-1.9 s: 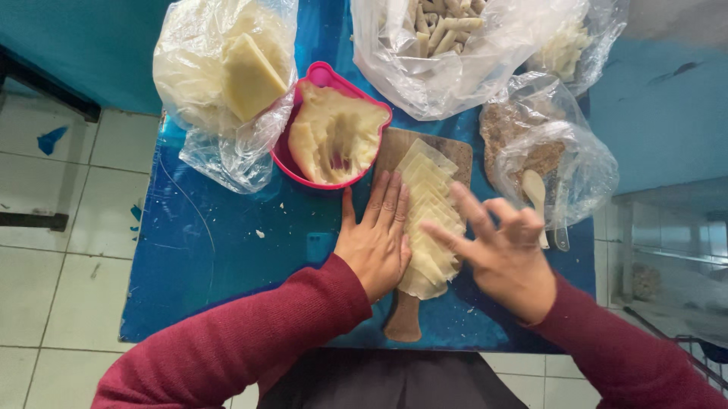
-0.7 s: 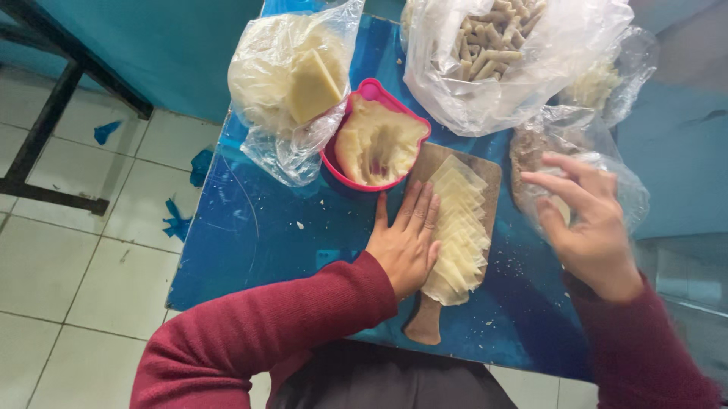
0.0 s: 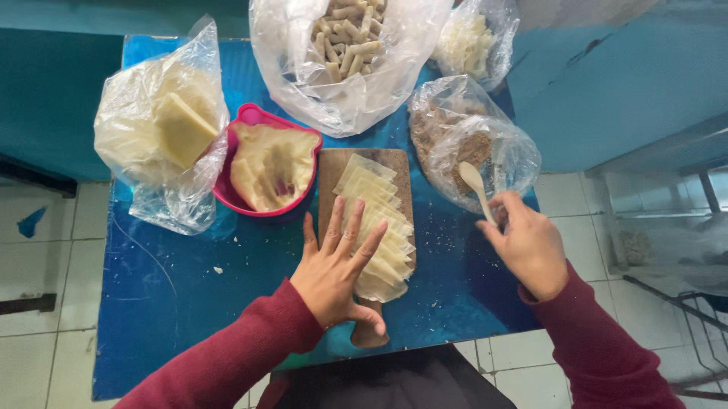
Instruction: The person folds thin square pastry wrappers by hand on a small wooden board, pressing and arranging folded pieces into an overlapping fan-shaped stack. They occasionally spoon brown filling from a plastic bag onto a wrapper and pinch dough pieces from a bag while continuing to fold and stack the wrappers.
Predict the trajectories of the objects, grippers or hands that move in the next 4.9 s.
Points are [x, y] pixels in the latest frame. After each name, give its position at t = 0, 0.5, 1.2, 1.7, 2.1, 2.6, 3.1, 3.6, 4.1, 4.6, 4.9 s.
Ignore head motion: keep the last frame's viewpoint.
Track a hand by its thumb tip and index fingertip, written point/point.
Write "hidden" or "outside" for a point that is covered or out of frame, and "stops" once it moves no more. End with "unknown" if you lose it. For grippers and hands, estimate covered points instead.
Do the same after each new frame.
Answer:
cream plastic spoon: [479, 191] [493, 164] [489, 175] [498, 201] [422, 265] [408, 271] [411, 271] [501, 211] [488, 178] stops
left hand: [384, 335]/[381, 223] [390, 299]/[375, 207] [365, 277]/[348, 267] [367, 275]/[351, 264] [368, 281]/[350, 272] [371, 279]/[352, 271] [369, 274]/[358, 268] [371, 278]/[366, 260] [370, 277]/[357, 272] [380, 279]/[375, 265] [382, 282]/[385, 257]
right hand: [480, 222]/[494, 205] [509, 156]/[503, 156] [514, 171]/[506, 170] [541, 198]/[529, 197] [455, 262]/[443, 259] [439, 286]/[435, 276] [441, 286]/[439, 278] [534, 216]/[532, 213] [458, 241]/[467, 237] [416, 281]/[424, 277] [415, 284]/[432, 268]

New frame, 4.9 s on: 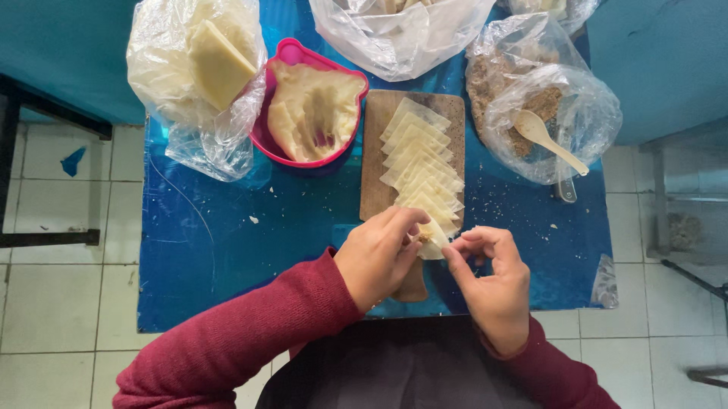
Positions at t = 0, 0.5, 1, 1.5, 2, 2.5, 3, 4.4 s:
left hand: [416, 246]/[422, 221] [411, 248]/[424, 228] [408, 251]/[411, 243] [413, 239]/[408, 233] [409, 240]/[408, 234] [404, 237]/[411, 232] [406, 236]/[408, 230] [407, 228]/[404, 225]
right hand: [448, 250]/[469, 235] [434, 251]/[452, 230] [436, 262]/[427, 239] [429, 234]/[435, 235] [429, 243]/[429, 232] [431, 231]/[432, 229] [435, 247]/[429, 227] [433, 233]/[438, 223]

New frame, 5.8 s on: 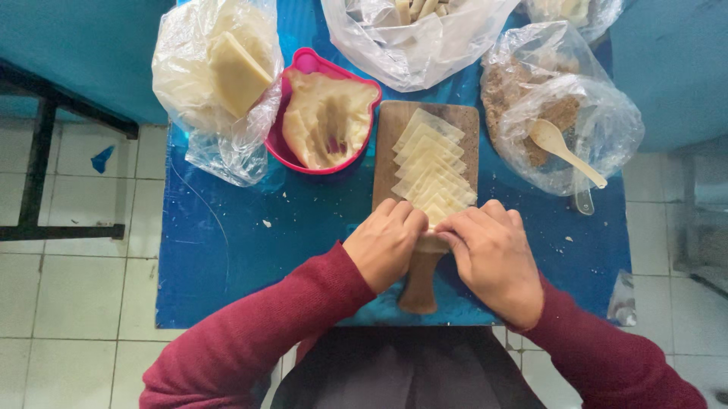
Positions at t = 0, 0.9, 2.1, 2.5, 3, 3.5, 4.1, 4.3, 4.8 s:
cream plastic spoon: [565, 152] [565, 152] [565, 152] [548, 151] [552, 128] [562, 137] [481, 221] [473, 230] [461, 243]
thin square pastry wrapper: [432, 229] [433, 223] [457, 196] hidden hidden hidden hidden hidden hidden
left hand: [412, 241]/[416, 231] [408, 239]/[421, 226] [452, 204]/[448, 186] [389, 22]/outside [403, 230]/[387, 224] [409, 236]/[394, 230] [411, 236]/[401, 225] [406, 236]/[402, 219] [417, 238]/[412, 212]
right hand: [445, 238]/[441, 232] [449, 236]/[438, 224] [509, 204]/[507, 193] [550, 177]/[577, 161] [546, 135]/[546, 121] [585, 137]/[569, 134] [511, 213]/[491, 213] [493, 233]/[482, 226] [474, 268]/[470, 253]

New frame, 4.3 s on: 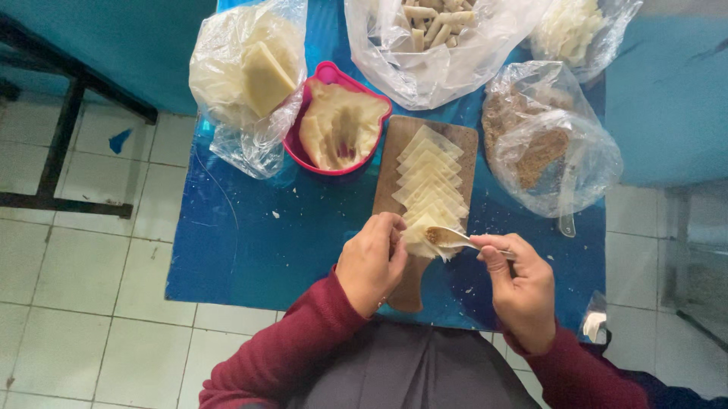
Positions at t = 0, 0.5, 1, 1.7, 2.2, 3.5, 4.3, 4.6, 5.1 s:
cream plastic spoon: [464, 241] [451, 251] [540, 182] stops
left hand: [402, 242]/[400, 226] [412, 245]/[410, 220] [421, 244]/[428, 220] [420, 254]/[431, 225] [420, 261]/[427, 243] [426, 238]/[420, 239] [414, 250]/[416, 245] [411, 248]/[420, 237] [413, 249]/[420, 239]
right hand: [483, 247]/[474, 240] [463, 278]/[460, 263] [526, 215]/[542, 194] [450, 256]/[458, 248] [444, 269]/[440, 248] [433, 256]/[446, 249] [438, 254]/[436, 245] [443, 248]/[439, 241] [446, 249]/[437, 241]

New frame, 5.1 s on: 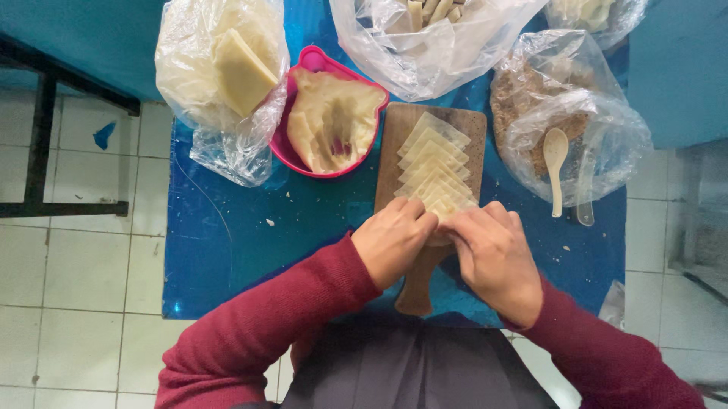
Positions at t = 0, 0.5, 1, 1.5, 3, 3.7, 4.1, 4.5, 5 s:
thin square pastry wrapper: [439, 228] [439, 226] [437, 219] [435, 221] [440, 183] [437, 183] [438, 186] [432, 187] [440, 191]
left hand: [418, 239]/[426, 229] [415, 236]/[426, 223] [415, 231]/[425, 220] [415, 231]/[424, 217] [434, 196]/[443, 185] [431, 190]/[445, 185] [434, 196]/[445, 176] [432, 199]/[438, 187] [433, 198]/[443, 180]
right hand: [453, 238]/[444, 230] [448, 228]/[447, 218] [452, 224]/[443, 216] [448, 232]/[442, 220] [454, 198]/[452, 185] [442, 206]/[453, 178] [453, 198]/[458, 184] [447, 204]/[448, 191] [442, 208]/[452, 188]

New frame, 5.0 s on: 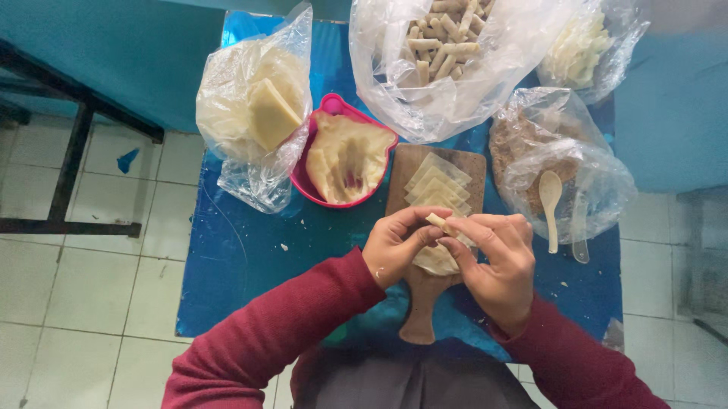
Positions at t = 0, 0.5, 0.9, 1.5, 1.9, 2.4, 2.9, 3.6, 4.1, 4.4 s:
cream plastic spoon: [551, 209] [551, 209] [551, 209] [551, 209] [551, 209] [556, 204] [579, 174] [583, 192] [486, 259] [472, 264]
thin square pastry wrapper: [444, 225] [439, 220] [451, 230] [641, 36] hidden hidden hidden hidden hidden hidden
left hand: [436, 231]/[447, 215] [433, 225]/[449, 212] [438, 234]/[444, 224] [450, 241]/[455, 206] [443, 231]/[445, 211] [422, 246]/[408, 243] [421, 256]/[404, 248] [420, 260]/[406, 246] [417, 261]/[406, 250] [419, 261]/[412, 251]
right hand: [445, 241]/[454, 222] [448, 241]/[474, 216] [451, 235]/[453, 222] [636, 31]/[661, 33] [661, 77]/[661, 80] [550, 235]/[572, 221] [586, 178]/[580, 172] [628, 201]/[605, 190] [521, 262]/[499, 256] [489, 287]/[480, 270]

